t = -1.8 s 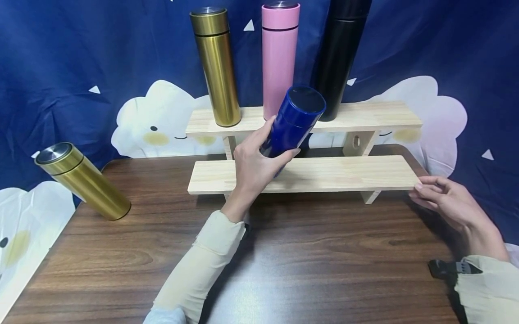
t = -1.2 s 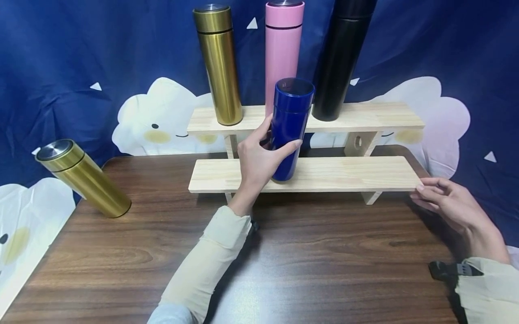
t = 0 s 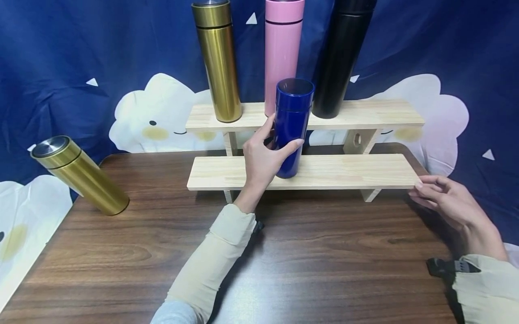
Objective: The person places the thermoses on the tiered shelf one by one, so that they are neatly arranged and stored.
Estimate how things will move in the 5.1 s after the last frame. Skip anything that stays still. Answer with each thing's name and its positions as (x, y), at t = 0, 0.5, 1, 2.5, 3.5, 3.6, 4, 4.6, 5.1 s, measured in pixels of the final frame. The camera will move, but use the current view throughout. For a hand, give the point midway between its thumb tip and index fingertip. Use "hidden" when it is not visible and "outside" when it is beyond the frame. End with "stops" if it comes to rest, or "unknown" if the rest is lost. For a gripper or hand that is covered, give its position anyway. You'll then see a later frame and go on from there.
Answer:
left hand: (296, 126) (292, 127) (280, 133) (197, 141) (131, 147) (125, 148) (83, 160) (76, 166) (79, 168)

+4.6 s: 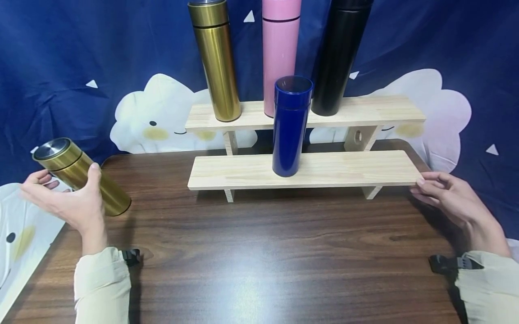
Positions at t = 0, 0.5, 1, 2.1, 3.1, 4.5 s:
gold thermos: (84, 177) (84, 177) (84, 178) (88, 174) (98, 161) (138, 149)
left hand: (77, 167) (80, 170) (85, 171) (90, 166) (104, 154) (144, 147)

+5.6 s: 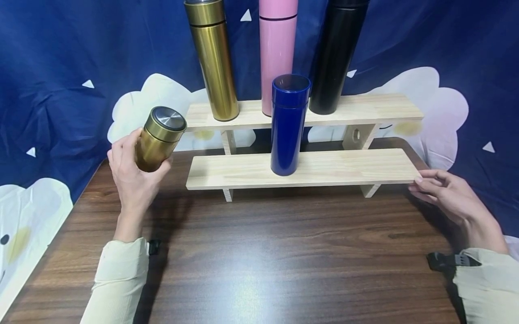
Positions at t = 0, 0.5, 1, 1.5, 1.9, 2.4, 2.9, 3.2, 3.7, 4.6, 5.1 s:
gold thermos: (156, 145) (170, 143) (185, 143) (198, 141) (209, 138) (211, 127) (213, 124) (217, 125) (218, 126) (226, 125) (229, 126)
left hand: (162, 143) (175, 144) (189, 145) (203, 143) (213, 140) (217, 127) (220, 120) (223, 118) (223, 116) (229, 115) (233, 116)

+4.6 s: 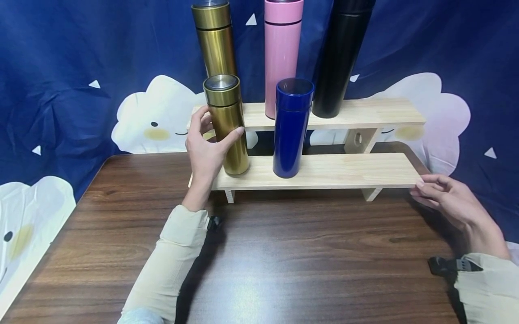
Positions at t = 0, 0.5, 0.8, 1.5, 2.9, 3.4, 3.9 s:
left hand: (233, 117) (237, 118) (237, 119) (235, 119) (232, 124) (225, 126) (220, 131)

